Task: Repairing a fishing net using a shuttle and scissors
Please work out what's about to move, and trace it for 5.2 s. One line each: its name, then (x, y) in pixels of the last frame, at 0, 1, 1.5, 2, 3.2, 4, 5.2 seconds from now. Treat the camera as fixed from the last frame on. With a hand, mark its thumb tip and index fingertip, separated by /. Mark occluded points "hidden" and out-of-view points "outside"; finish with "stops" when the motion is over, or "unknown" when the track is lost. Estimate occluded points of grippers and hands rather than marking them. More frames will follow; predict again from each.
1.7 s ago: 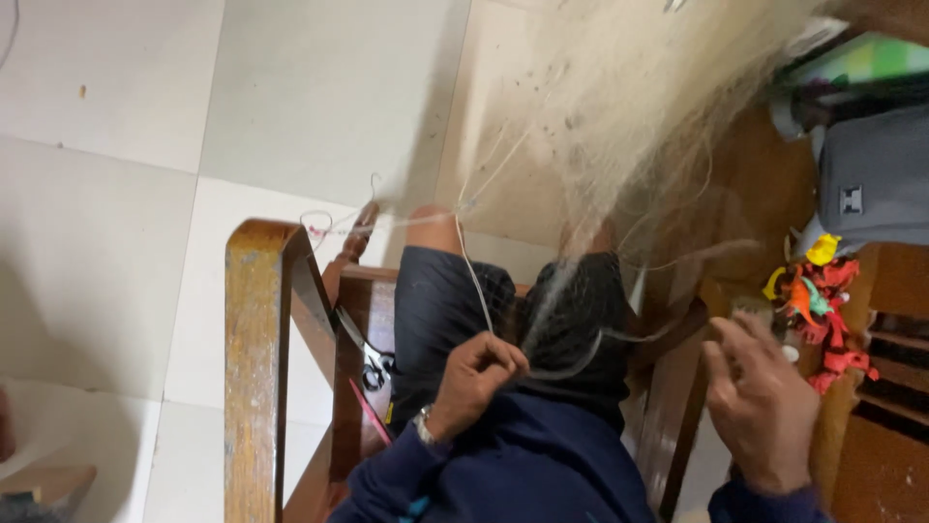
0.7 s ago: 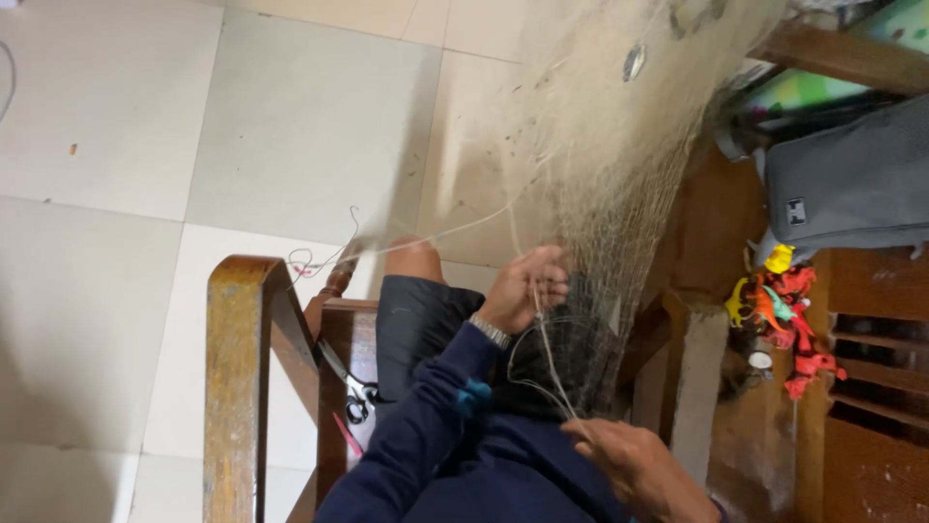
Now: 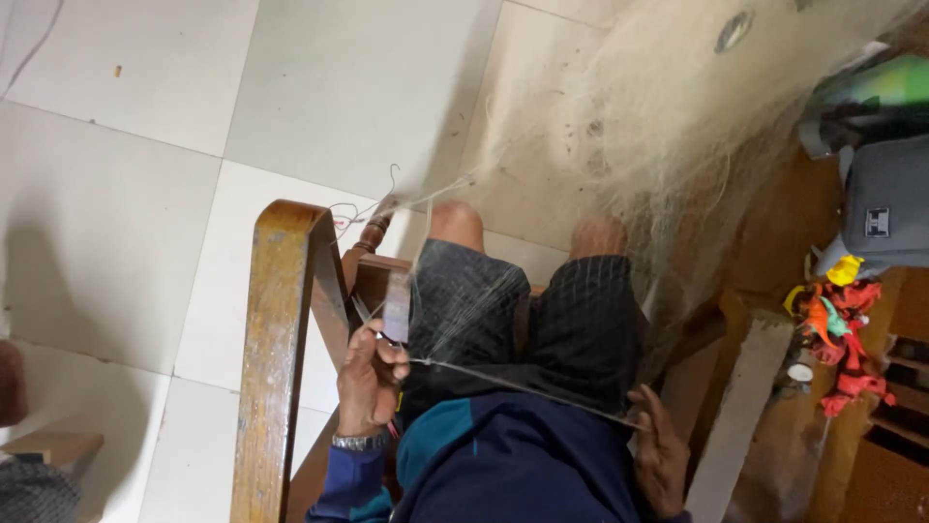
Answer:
translucent fishing net: (624, 167) (625, 168) (636, 175) (673, 120) (702, 116) (665, 144) (671, 97)
left hand: (362, 333)/(381, 326) (347, 313)/(355, 303) (321, 292)/(323, 287) (387, 317)/(401, 323) (538, 226)/(546, 236) (408, 256)/(420, 261) (469, 310)/(482, 320)
right hand: (646, 416)/(645, 388) (675, 408)/(660, 394) (681, 405)/(658, 387) (709, 345)/(693, 325) (641, 415)/(624, 404) (640, 412)/(645, 406) (656, 347)/(663, 332)

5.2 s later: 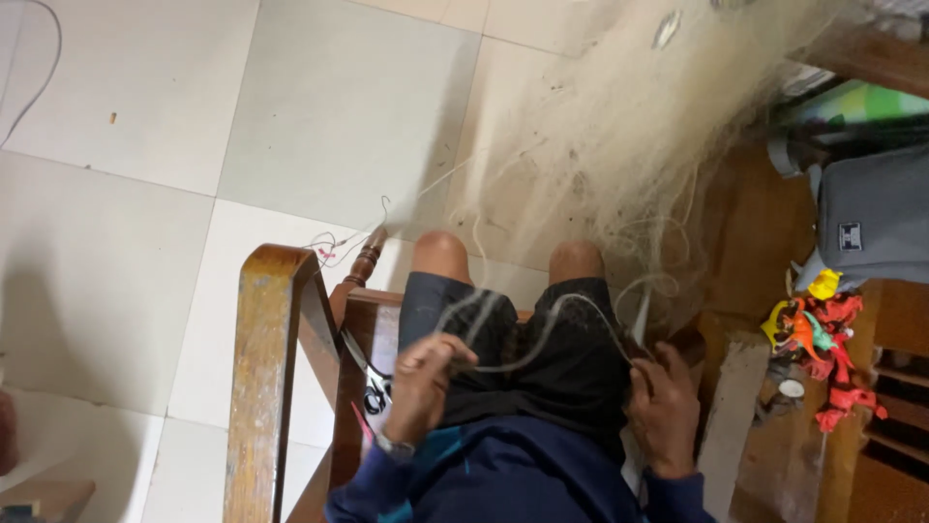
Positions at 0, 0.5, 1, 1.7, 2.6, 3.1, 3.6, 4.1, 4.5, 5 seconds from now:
translucent fishing net: (631, 138) (647, 133) (637, 145) (610, 191) (616, 197) (613, 202) (605, 213) (606, 203) (606, 157) (631, 170)
left hand: (450, 345)/(464, 355) (560, 418)/(564, 416) (522, 301)/(547, 309) (388, 306)/(408, 302) (352, 292)/(370, 287) (360, 296)/(378, 293) (355, 292)/(369, 290) (369, 298)/(377, 298) (467, 387)/(471, 392) (531, 414)/(535, 421)
right hand: (638, 374)/(644, 359) (554, 385)/(544, 390) (559, 428)/(551, 426) (617, 437)/(603, 418) (623, 442)/(622, 427) (616, 441)/(619, 425) (621, 469)/(610, 463) (627, 447)/(618, 442) (635, 387)/(633, 371) (555, 445)/(564, 444)

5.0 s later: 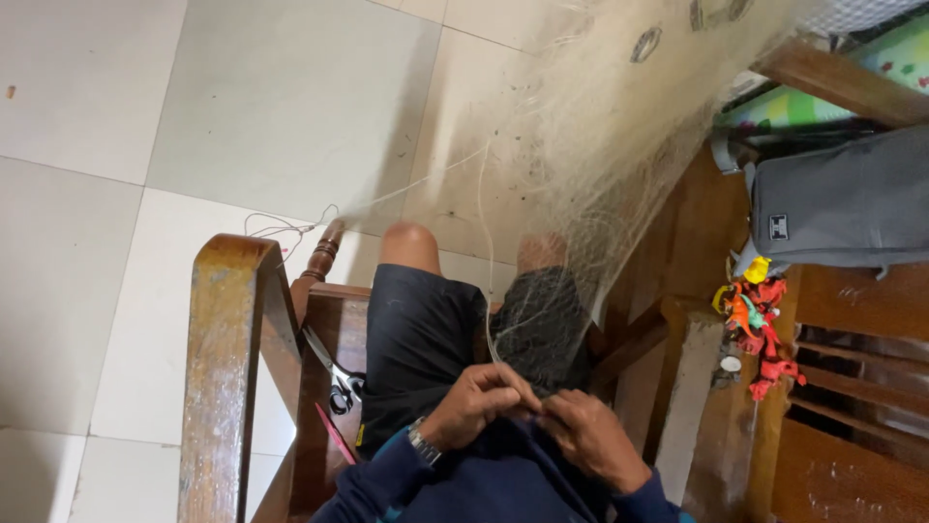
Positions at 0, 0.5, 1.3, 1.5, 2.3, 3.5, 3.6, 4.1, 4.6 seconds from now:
translucent fishing net: (610, 153) (607, 155) (598, 178) (601, 173) (627, 172) (649, 155) (650, 155) (630, 141) (631, 130)
left hand: (519, 393)/(523, 399) (373, 256)/(378, 273) (345, 319)/(348, 315) (341, 319)/(347, 316) (329, 315)/(331, 311) (521, 317)/(540, 321) (482, 308)/(502, 312) (337, 335)/(357, 326) (312, 303)/(330, 292)
right hand: (538, 423)/(546, 421) (641, 439)/(636, 444) (639, 459)/(637, 459) (635, 457)/(630, 456) (615, 484)/(618, 498) (555, 474)/(568, 491) (554, 458)/(557, 472) (554, 428)/(545, 405) (536, 417)/(523, 407)

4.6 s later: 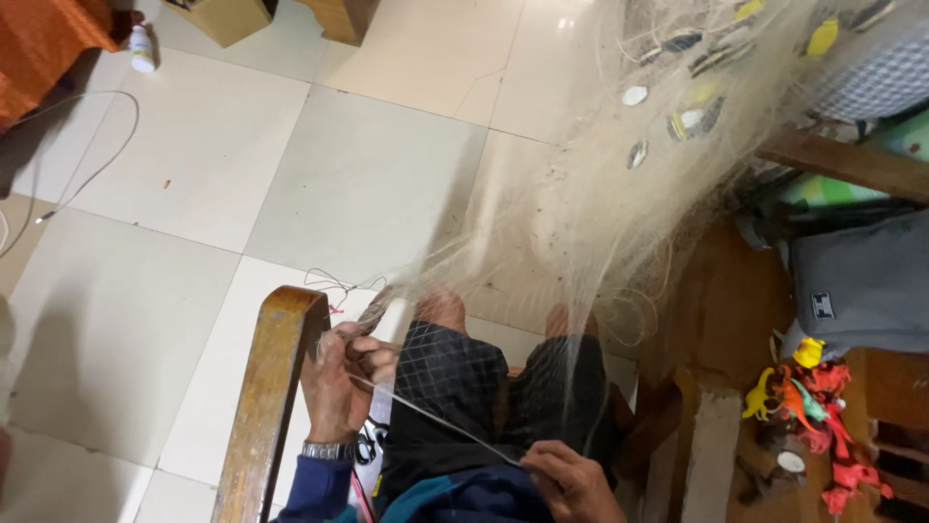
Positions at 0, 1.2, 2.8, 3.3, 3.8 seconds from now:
translucent fishing net: (610, 203) (626, 198) (571, 238) (537, 222) (580, 225)
left hand: (336, 334)/(353, 328) (381, 333)/(394, 332) (414, 344)/(427, 341) (404, 332)/(418, 329) (409, 344)/(423, 341)
right hand: (534, 471)/(522, 460) (572, 466)/(561, 457) unknown

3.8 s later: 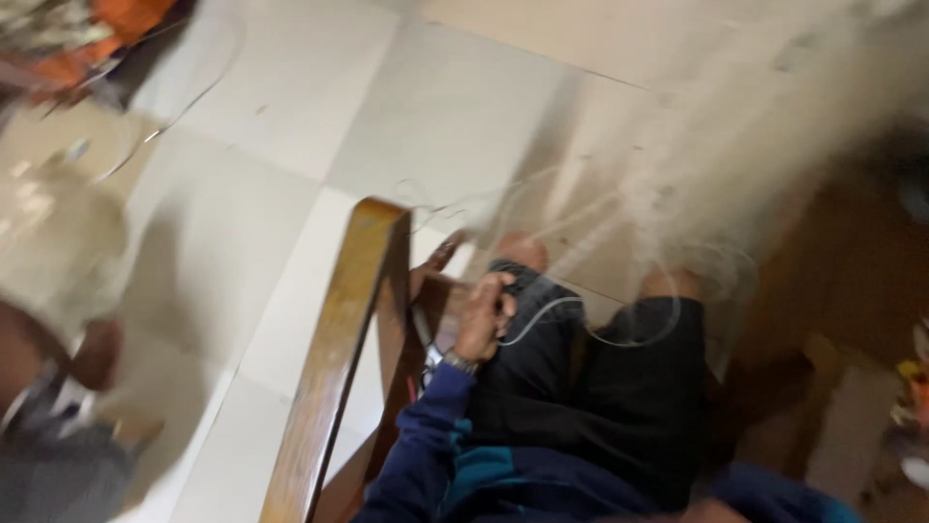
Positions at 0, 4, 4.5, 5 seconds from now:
translucent fishing net: (718, 160) (773, 133) (781, 153) (784, 156)
left hand: (492, 281)/(507, 280) (462, 271)/(465, 265) (432, 260)/(434, 256) (425, 264)/(427, 263)

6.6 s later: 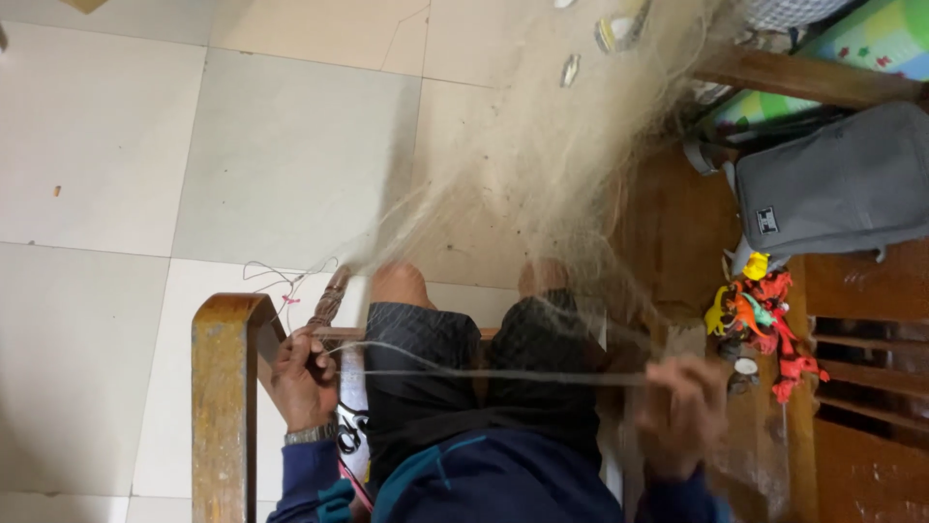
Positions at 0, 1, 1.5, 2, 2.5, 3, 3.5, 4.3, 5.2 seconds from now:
translucent fishing net: (544, 160) (506, 166) (433, 167) (531, 164) (545, 179) (551, 176) (583, 161) (601, 164) (596, 151)
left hand: (303, 336)/(309, 329) (295, 355)/(297, 351) (293, 359)/(296, 354) (302, 362)/(306, 359) (283, 346)/(285, 344) (290, 334)/(286, 333) (317, 315)/(316, 315) (341, 322)/(341, 319) (336, 322)/(340, 322)
right hand: (659, 372)/(653, 374) (614, 377)/(605, 372) (649, 140)/(656, 160) (560, 382)/(561, 375) (570, 414)/(567, 404) (571, 419)/(575, 414) (586, 393)/(610, 369) (686, 269)/(682, 262) (635, 294)/(639, 288)

